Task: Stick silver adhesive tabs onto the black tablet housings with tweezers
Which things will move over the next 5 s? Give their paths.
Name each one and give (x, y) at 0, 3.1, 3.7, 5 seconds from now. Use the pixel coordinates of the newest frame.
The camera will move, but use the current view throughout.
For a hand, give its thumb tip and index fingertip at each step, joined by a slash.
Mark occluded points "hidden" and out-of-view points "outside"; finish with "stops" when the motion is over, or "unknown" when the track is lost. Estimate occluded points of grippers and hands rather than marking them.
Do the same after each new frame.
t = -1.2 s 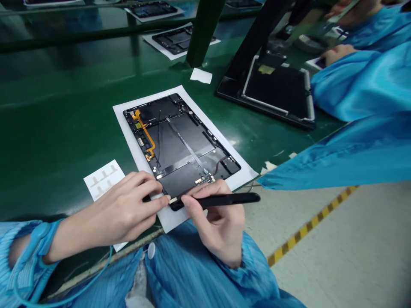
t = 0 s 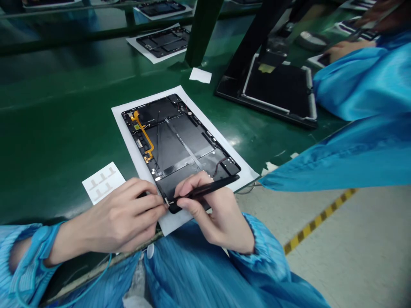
black tweezers: (207, 189) (195, 177) (87, 69) hidden
black tablet housing on white liner: (179, 147) outside stops
black tablet housing on white liner: (166, 41) (166, 41) (113, 46) hidden
white sheet of silver adhesive tabs: (111, 198) (111, 198) (114, 177) (125, 189)
left hand: (157, 215)/(170, 211) (43, 82)/(45, 75) (127, 195)/(137, 164) (125, 188)/(137, 163)
right hand: (179, 196)/(181, 198) (170, 173)/(184, 193) (84, 70)/(95, 74) unknown

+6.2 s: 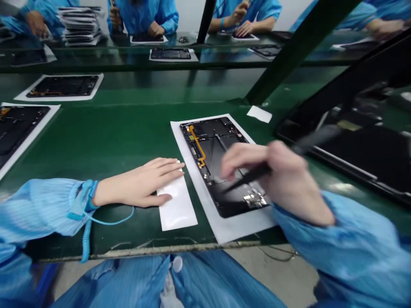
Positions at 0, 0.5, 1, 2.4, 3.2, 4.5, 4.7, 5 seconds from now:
black tweezers: (276, 163) (184, 153) (188, 151) (188, 147) (311, 236) (278, 250) stops
left hand: (171, 198)/(183, 173) (173, 193)/(177, 163) (174, 193)/(178, 161) (174, 193)/(178, 162) (219, 240)/(212, 240) (190, 220)/(204, 219) (190, 220)/(204, 219) (190, 221)/(208, 218)
right hand: (263, 140)/(224, 179) (174, 148)/(179, 154) (173, 154)/(179, 161) (173, 146)/(184, 151) (267, 209)/(272, 220) (236, 216)/(245, 233) stops

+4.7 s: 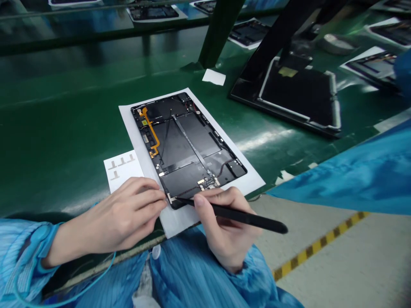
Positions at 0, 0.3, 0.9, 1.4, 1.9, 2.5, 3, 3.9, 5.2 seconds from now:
black tweezers: (232, 214) (232, 214) (227, 204) (218, 198) (223, 200) (218, 198) (223, 213) (221, 208) (227, 188)
left hand: (154, 211)/(168, 205) (154, 212)/(172, 203) (158, 211)/(174, 203) (158, 211)/(174, 202) (152, 202)/(170, 196) (153, 201)/(171, 197) (155, 201)/(170, 197) (155, 202)/(170, 198) (153, 205)/(174, 198)
right hand: (195, 194)/(203, 208) (194, 193)/(202, 208) (191, 192)/(196, 199) (183, 190)/(190, 198) (190, 188)/(198, 202) (186, 188)/(195, 203) (185, 197)/(193, 209) (184, 199)/(191, 205) (198, 186)/(197, 193)

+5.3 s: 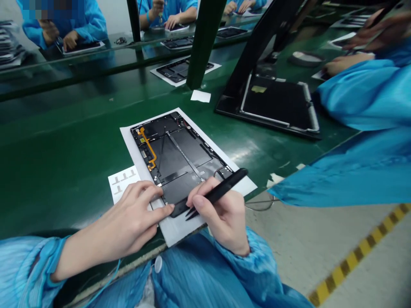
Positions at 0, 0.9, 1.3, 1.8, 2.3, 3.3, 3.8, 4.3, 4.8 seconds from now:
black tweezers: (217, 193) (200, 196) (203, 197) (228, 189) (169, 129) (126, 87) (121, 83) (193, 140) (236, 170)
black tablet housing on white liner: (182, 161) (186, 161) (188, 157) (98, 96) (20, 98) outside stops
black tablet housing on white liner: (185, 69) (185, 69) (185, 69) (185, 69) (185, 69) (153, 76) (147, 76) (152, 129) (180, 152)
left hand: (155, 216)/(174, 208) (137, 125)/(135, 126) (137, 113)/(137, 115) (48, 81)/(49, 83) (28, 112)/(14, 109) (72, 121)/(65, 115) unknown
right hand: (191, 192)/(193, 204) (185, 191)/(190, 209) (188, 191)/(192, 210) (211, 178)/(203, 202) unknown

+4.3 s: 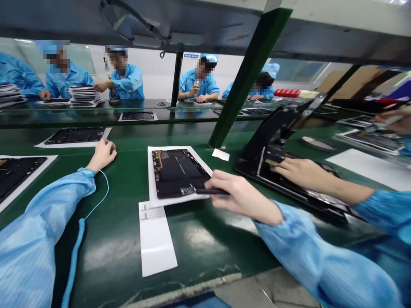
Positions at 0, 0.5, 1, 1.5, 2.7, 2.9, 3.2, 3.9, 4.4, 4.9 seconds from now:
black tweezers: (215, 192) (255, 232) (207, 182) (162, 189) (161, 188) (161, 189) (161, 189) (161, 189) (159, 187) (217, 202)
black tablet housing on white liner: (180, 172) (200, 199) stops
left hand: (118, 148)/(116, 143) (143, 174)/(144, 173) (154, 218)/(162, 203) (158, 219)/(160, 195) (158, 219)/(159, 193) (158, 219)/(159, 192) (158, 219)/(159, 192) (158, 220)/(159, 192) (158, 220)/(158, 195) (161, 226)/(167, 202)
right hand: (214, 193)/(207, 191) (249, 230)/(239, 227) (190, 174)/(190, 198) (151, 187)/(157, 193) (155, 190)/(159, 193) (154, 189)/(158, 193) (153, 189)/(158, 194) (153, 189)/(158, 192) (147, 187)/(157, 193) (194, 201)/(202, 206)

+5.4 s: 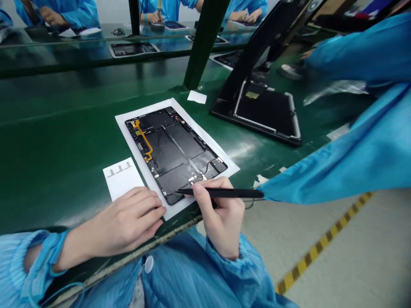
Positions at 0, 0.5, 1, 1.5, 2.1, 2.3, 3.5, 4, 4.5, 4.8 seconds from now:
black tweezers: (222, 192) (222, 202) (216, 198) (217, 197) (218, 195) (212, 193) (208, 193) stops
left hand: (161, 218)/(167, 215) (160, 218)/(169, 212) (160, 215)/(170, 209) (159, 214)/(169, 210) (155, 215)/(173, 206) (155, 214)/(173, 206) (150, 206)/(168, 199) stops
right hand: (195, 183)/(193, 191) (194, 189)/(200, 199) (190, 188)/(192, 198) (191, 187)/(192, 198) (190, 187)/(193, 195) (186, 186)/(189, 195) (183, 186)/(188, 200) (182, 188)/(186, 203) (182, 191)/(184, 204) (180, 192)/(181, 202)

